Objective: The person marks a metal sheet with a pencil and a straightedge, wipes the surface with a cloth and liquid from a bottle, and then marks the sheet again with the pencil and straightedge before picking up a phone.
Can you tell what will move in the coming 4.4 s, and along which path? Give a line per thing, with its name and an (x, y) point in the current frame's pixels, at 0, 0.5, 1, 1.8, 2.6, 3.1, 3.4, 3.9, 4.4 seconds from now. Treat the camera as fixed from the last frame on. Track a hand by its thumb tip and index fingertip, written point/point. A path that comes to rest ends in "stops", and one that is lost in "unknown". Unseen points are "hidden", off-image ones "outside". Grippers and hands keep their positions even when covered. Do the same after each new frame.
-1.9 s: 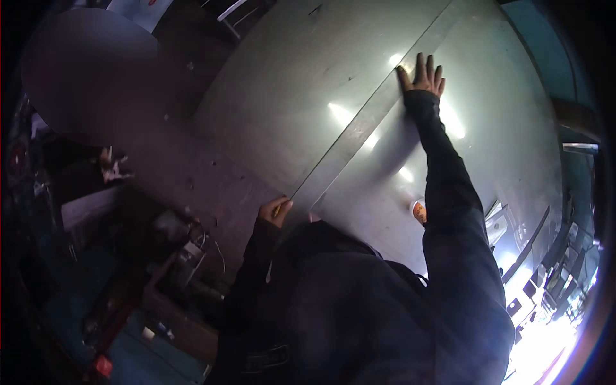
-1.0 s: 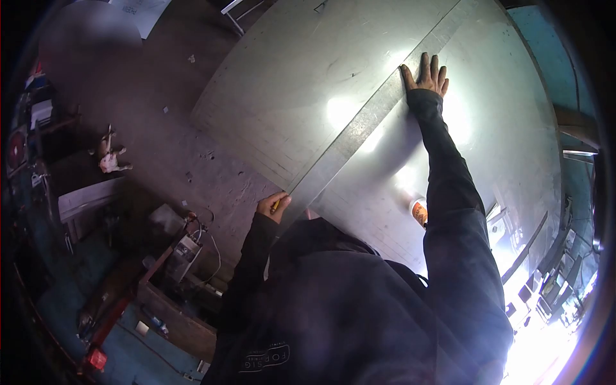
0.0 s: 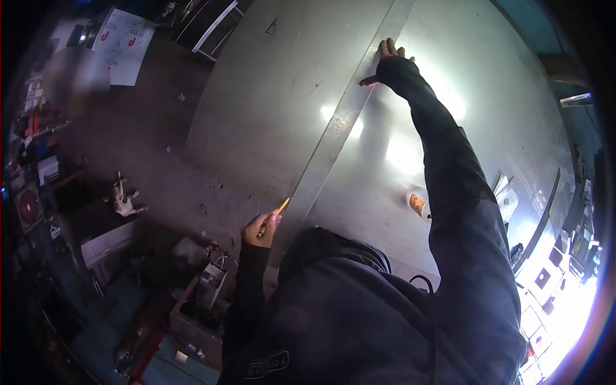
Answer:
long metal straightedge: (348, 112) (361, 83) (373, 59) (345, 116) (334, 129) (337, 123) (351, 94) (351, 97) (331, 127)
yellow pencil: (274, 217) (351, 72) outside hidden (272, 220) stops
left hand: (273, 216)/(275, 212) (357, 69)/(350, 69) outside (270, 231)/(270, 227) (281, 215)/(282, 211) stops
right hand: (365, 85)/(385, 39) (360, 83)/(383, 43) (380, 62)/(381, 45) (368, 77)/(383, 39) (358, 76)/(377, 53) (359, 76)/(377, 54) (362, 76)/(383, 52) unknown

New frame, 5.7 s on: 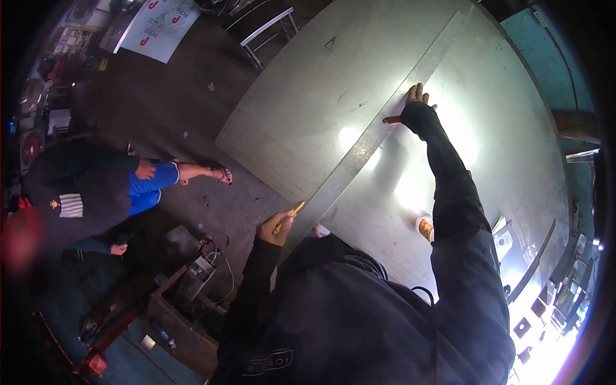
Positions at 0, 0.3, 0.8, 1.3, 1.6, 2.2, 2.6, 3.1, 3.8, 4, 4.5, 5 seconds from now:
long metal straightedge: (373, 138) (375, 133) (393, 102) (400, 97) (391, 107) (373, 132) (279, 145) (271, 115) (278, 81) (282, 80) (298, 63) (306, 72)
yellow pencil: (291, 216) (315, 191) (419, 56) (381, 106) (349, 147) (261, 209) (223, 237) (210, 187) (212, 158) hidden hidden hidden
left hand: (289, 219)/(290, 212) (317, 193)/(317, 187) (421, 56)/(418, 54) (434, 39)/(431, 38) (346, 155)/(345, 151) (291, 231)/(289, 229) (230, 235)/(229, 234) (219, 191)/(217, 186) (222, 151)/(225, 153) (224, 154)/(226, 157) stops
right hand: (388, 123)/(416, 85) (387, 124)/(416, 86) (385, 122)/(413, 86) (406, 108)/(408, 88) (385, 121)/(413, 86) (380, 128)/(410, 86) (297, 121)/(329, 81) (300, 76)/(331, 45) (311, 44)/(335, 23) stops

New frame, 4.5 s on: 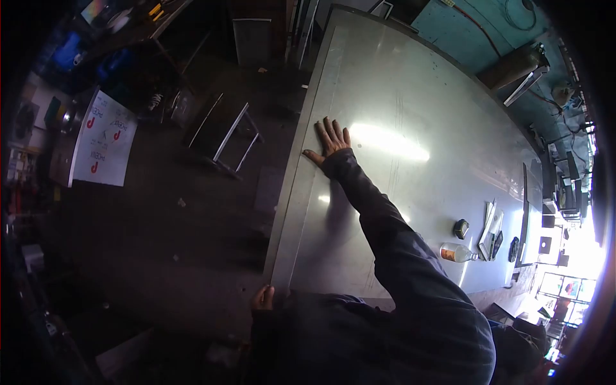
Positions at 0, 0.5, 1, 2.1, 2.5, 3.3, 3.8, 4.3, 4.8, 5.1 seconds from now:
long metal straightedge: (305, 180) (305, 180) (294, 206) (302, 190) (298, 191) (309, 149) (305, 167) (302, 184) (302, 187) (304, 191)
yellow pencil: hidden hidden hidden (239, 285) (268, 260) hidden hidden hidden (344, 243) (361, 243)
left hand: (272, 289)/(269, 286) (272, 289)/(269, 287) (270, 288)/(269, 287) (248, 287)/(248, 280) (269, 265)/(268, 257) (317, 84)/(313, 85) (317, 82)/(313, 84) (261, 319)/(260, 316) (342, 249)/(334, 246) (354, 246)/(348, 239)

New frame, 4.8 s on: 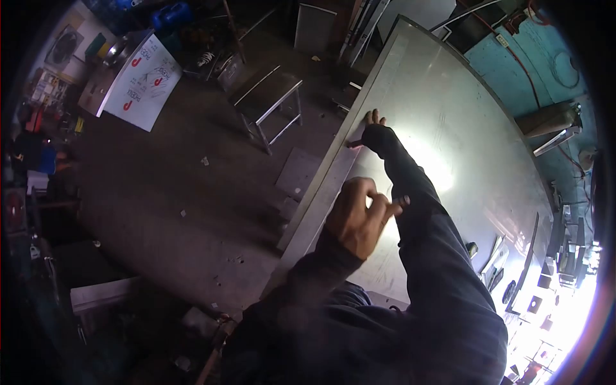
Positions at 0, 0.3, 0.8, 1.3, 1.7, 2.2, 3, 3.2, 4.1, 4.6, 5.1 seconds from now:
long metal straightedge: (341, 167) (341, 172) (342, 170) (341, 175) (346, 171) (333, 179) (333, 180) (334, 178) (339, 162) stops
yellow pencil: (395, 204) (398, 219) (394, 209) (395, 234) (290, 220) (273, 253) stops
left hand: (390, 210)/(386, 204) (392, 221)/(387, 213) (390, 217)/(383, 211) (392, 228)/(385, 224) (301, 223)/(299, 220) (283, 258)/(280, 253) stops

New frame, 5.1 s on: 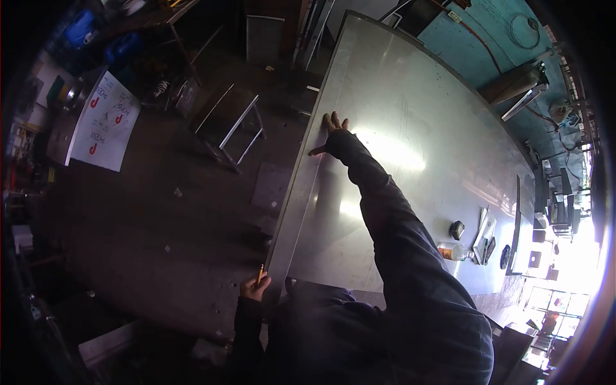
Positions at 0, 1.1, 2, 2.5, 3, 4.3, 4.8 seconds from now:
long metal straightedge: (306, 174) (313, 185) (308, 183) (301, 184) (294, 186) (278, 169) (271, 158)
yellow pencil: (260, 275) hidden (226, 272) (263, 245) (288, 196) hidden (274, 314)

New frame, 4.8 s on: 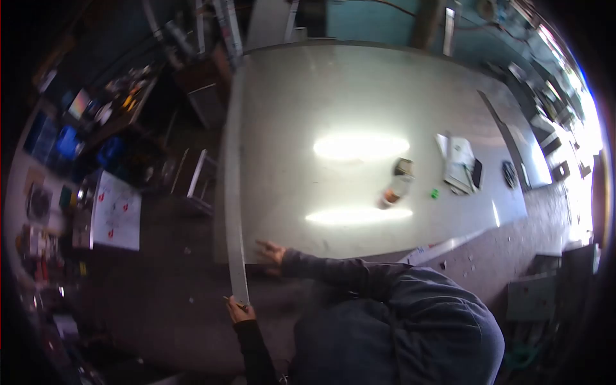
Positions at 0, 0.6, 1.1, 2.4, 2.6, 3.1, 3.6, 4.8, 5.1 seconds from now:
long metal straightedge: (233, 193) (231, 174) (336, 104) stops
yellow pencil: (237, 304) (317, 239) (471, 142) (497, 234) (488, 236) (484, 226) (491, 190) (383, 235) (351, 212)
green pencil sharpener: (434, 193) (434, 193) hidden (506, 220) (500, 223) (492, 215) (492, 185) (498, 182) (498, 182)
black smartphone: (477, 174) (477, 174) (477, 174) (477, 174) (477, 174) (477, 174) (477, 174) (481, 169) (509, 180)
left hand: (249, 305)/(230, 296) (303, 242)/(306, 243) (472, 130)/(471, 138) (493, 230)/(500, 236) (488, 237)/(490, 239) (485, 224)/(485, 226) (489, 195)/(489, 189) (387, 233)/(384, 233) (358, 213)/(353, 210)
right hand: (266, 267)/(255, 252) (420, 248)/(417, 243) (420, 204)/(417, 198) (507, 221)/(502, 211) (499, 226)/(495, 214) (491, 218)/(487, 208) (491, 186)/(486, 181) (475, 175)/(485, 178) (512, 180)/(506, 177)

